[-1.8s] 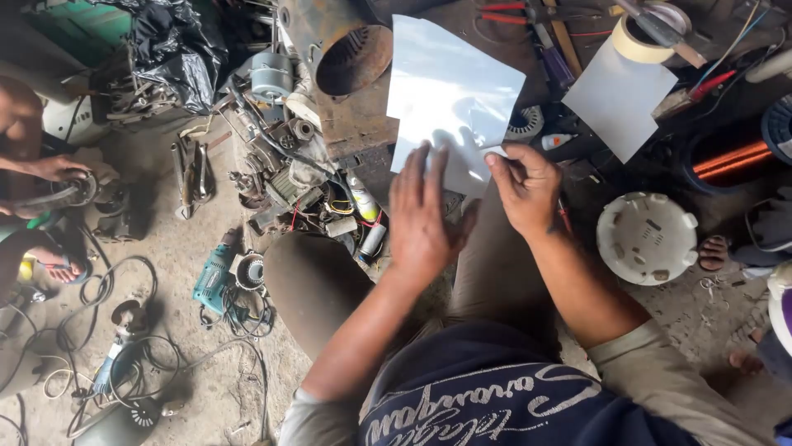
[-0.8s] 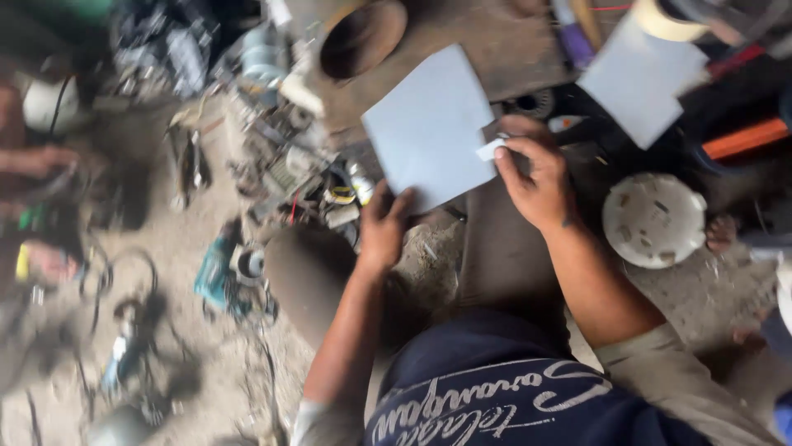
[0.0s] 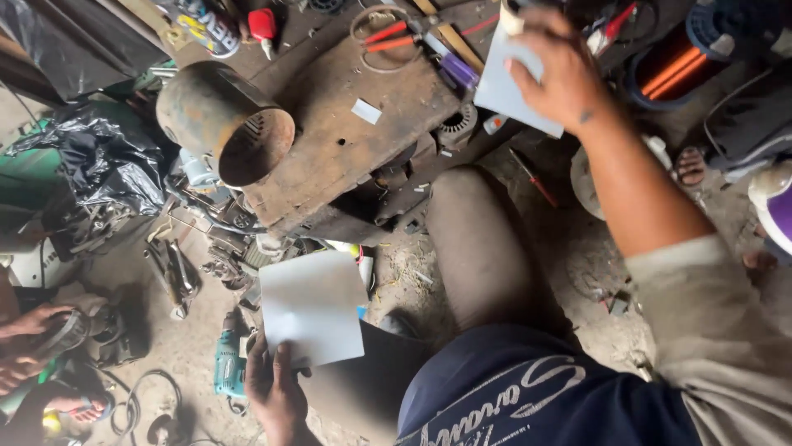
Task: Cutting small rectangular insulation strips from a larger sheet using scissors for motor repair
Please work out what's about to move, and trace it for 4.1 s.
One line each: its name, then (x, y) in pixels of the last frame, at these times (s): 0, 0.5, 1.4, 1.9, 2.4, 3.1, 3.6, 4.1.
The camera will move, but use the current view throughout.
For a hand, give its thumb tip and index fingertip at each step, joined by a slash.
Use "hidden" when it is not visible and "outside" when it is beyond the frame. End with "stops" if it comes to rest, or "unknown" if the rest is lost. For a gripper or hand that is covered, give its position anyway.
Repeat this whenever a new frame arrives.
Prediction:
large white insulation sheet: (312, 310) (301, 332) (401, 310) (396, 323) (313, 298) (285, 316) (289, 315) (302, 312)
smaller white insulation sheet: (515, 82) (556, 158) (603, 242) stops
orange-handled scissors: hidden hidden hidden (445, 264) (378, 270) (400, 294) (402, 299) (392, 297)
left hand: (281, 356)/(269, 339) (271, 375)/(256, 358) (341, 318)/(343, 299) (337, 295)/(349, 262) (362, 306)/(351, 298) (331, 298)/(367, 298) (339, 298)/(370, 301) (358, 297)/(386, 321)

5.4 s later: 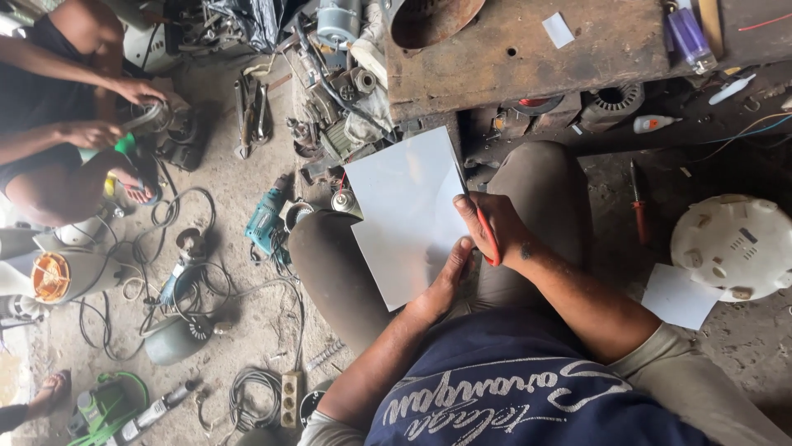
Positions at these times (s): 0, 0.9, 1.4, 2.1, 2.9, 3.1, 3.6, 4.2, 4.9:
large white insulation sheet: (408, 213) (641, 96) (569, 85) (514, 81) (507, 86) (509, 89) (509, 91) (511, 89) (516, 94)
small white template piece: (558, 30) (558, 30) (456, 139) (490, 162) (498, 161) (496, 164) (501, 165) (500, 167) (499, 174)
orange-handled scissors: (473, 204) (758, 159) (614, 161) (574, 155) (574, 245) (560, 240) (541, 217) (538, 218) (532, 210)
left hand: (473, 238)/(478, 268) (514, 98)/(502, 55) (454, 140)/(444, 142) (483, 160)/(476, 165) (497, 162)/(493, 180) (493, 164)/(487, 183) (492, 165)/(488, 187) (491, 166)/(488, 184) (496, 171)/(487, 192)
right hand: (460, 199)/(463, 220) (682, 171)/(688, 184) (565, 147)/(575, 155) (530, 148)/(550, 155) (580, 240)/(570, 252) (562, 251)/(553, 261) (531, 226)/(534, 244) (526, 223)/(530, 242) (520, 215)/(523, 235)

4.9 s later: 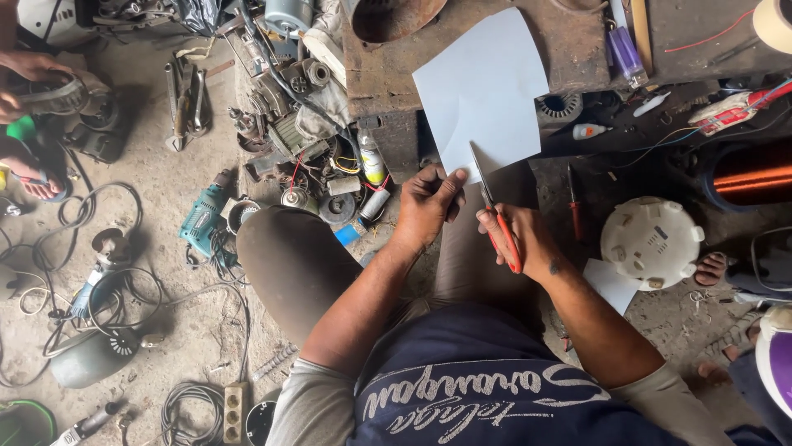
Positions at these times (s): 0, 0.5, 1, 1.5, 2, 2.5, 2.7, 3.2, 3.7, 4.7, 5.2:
large white insulation sheet: (480, 94) (484, 97) (468, 116) (478, 127) (480, 130) (484, 135) (487, 136) (502, 139) (549, 109) (471, 152) (479, 156)
small white template piece: (465, 173) (469, 177) (441, 149) (448, 162) (448, 165) (453, 173) (456, 172) (473, 182) (464, 178) outside outside
orange-handled scissors: (494, 208) (491, 199) (500, 218) (496, 216) (494, 216) (487, 211) (488, 209) (495, 204) (533, 189) (510, 190) (511, 187)
white insulation strip: hidden hidden hidden hidden hidden hidden hidden hidden (468, 189) outside outside
left hand: (462, 170)/(452, 191) (466, 175)/(459, 195) (440, 155)/(440, 174) (449, 162)/(443, 188) (447, 166)/(444, 189) (449, 169)/(443, 194) (454, 170)/(447, 196) (471, 181)/(462, 206) (464, 178)/(456, 204) (376, 17)/outside outside
right hand: (483, 213)/(486, 232) (478, 202)/(484, 223) (491, 221)/(492, 236) (485, 218)/(487, 240) (484, 218)/(485, 242) (477, 217)/(482, 240) (476, 213)/(481, 239) (485, 207)/(487, 234) (507, 189)/(521, 183) (520, 188)/(510, 170) (509, 190)/(503, 172)

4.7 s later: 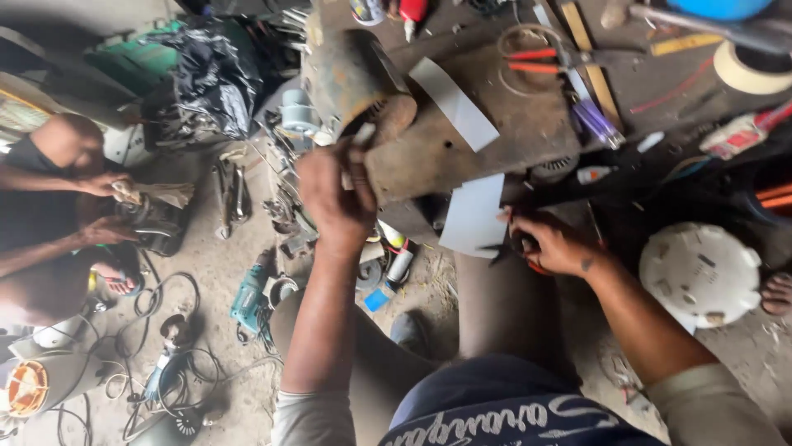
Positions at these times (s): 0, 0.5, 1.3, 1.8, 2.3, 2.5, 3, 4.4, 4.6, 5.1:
large white insulation sheet: (475, 216) (483, 218) (478, 162) (467, 159) (476, 160) (475, 161) (470, 164) (476, 195) (479, 199) (481, 202)
small white template piece: (364, 134) (328, 71) (465, 221) (472, 209) (474, 213) (475, 215) (470, 218) (459, 208) (461, 211) (464, 218)
orange-handled scissors: (517, 248) (518, 246) (496, 113) (579, 136) (523, 285) (515, 271) (513, 275) (507, 273) stops
left hand: (356, 148)/(354, 135) (321, 86)/(320, 67) (456, 232)/(457, 235) (466, 217)/(472, 220) (466, 219)/(475, 238) (468, 220)/(473, 243) (465, 220)/(469, 244) (453, 216)/(456, 237) (456, 219)/(458, 242) (462, 225)/(460, 251)
right hand: (528, 245)/(514, 229) (517, 248)/(507, 233) (517, 133)/(517, 124) (552, 171)/(563, 160) (523, 300)/(518, 309) (510, 284)/(515, 301) (505, 283)/(511, 300) (498, 286)/(508, 294) (500, 285)/(509, 293) (497, 279)/(502, 294)

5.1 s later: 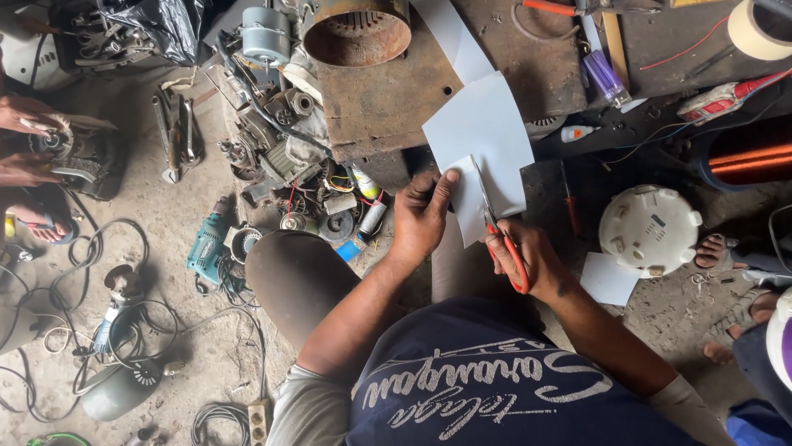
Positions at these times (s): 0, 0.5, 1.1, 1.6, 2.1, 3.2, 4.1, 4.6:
large white insulation sheet: (480, 149) (481, 148) (478, 148) (480, 146) (480, 123) hidden (433, 153) (448, 148)
small white template piece: (460, 167) (461, 174) (460, 178) (463, 188) (455, 186) hidden (426, 176) (441, 188)
orange-handled scissors: (494, 225) (494, 227) (492, 224) (486, 210) (472, 180) (440, 186) (508, 138) (519, 149)
white insulation strip: hidden hidden hidden hidden (454, 197) (494, 27) stops
left hand: (458, 175)/(454, 203) (456, 178)/(453, 206) (460, 185)/(456, 212) (459, 192)/(454, 220) (453, 193)/(447, 221) (403, 183)/(403, 182) (431, 187)/(426, 188) (457, 200)/(434, 189)
right hand: (487, 235)/(491, 250) (484, 230)/(489, 247) (481, 230)/(486, 236) (476, 217)/(482, 226) (461, 187)/(471, 201) (444, 189)/(444, 167) (458, 156)/(475, 145) (476, 167)/(493, 159)

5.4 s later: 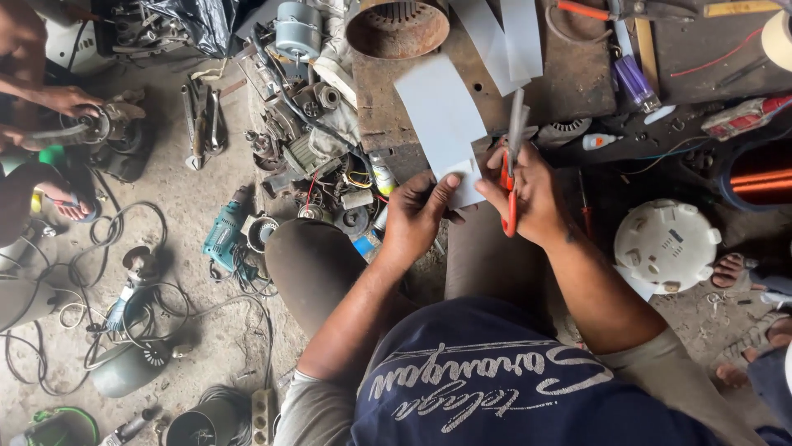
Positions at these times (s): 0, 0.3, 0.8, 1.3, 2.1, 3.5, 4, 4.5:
large white insulation sheet: (442, 128) (423, 126) (411, 112) (410, 116) (424, 124) (412, 131) (444, 168) (447, 183)
small white template piece: (459, 170) (445, 159) (438, 160) (436, 162) (446, 172) (423, 154) (445, 191) (428, 165)
orange-handled scissors: (511, 161) (505, 213) (491, 226) (486, 226) (486, 223) (487, 232) (488, 219) (491, 228)
left hand: (454, 177)/(456, 190) (440, 166)/(447, 180) (434, 167)/(442, 181) (433, 167)/(440, 185) (440, 178)/(445, 194) (422, 164)/(424, 181) (444, 196)/(445, 221) (432, 177)/(435, 203)
right hand: (482, 184)/(498, 170) (501, 234)/(500, 236) (479, 246)/(494, 244) (474, 245)/(489, 241) (471, 236)/(485, 238) (474, 242)/(487, 248) (483, 230)/(493, 250) (483, 236)/(495, 249)

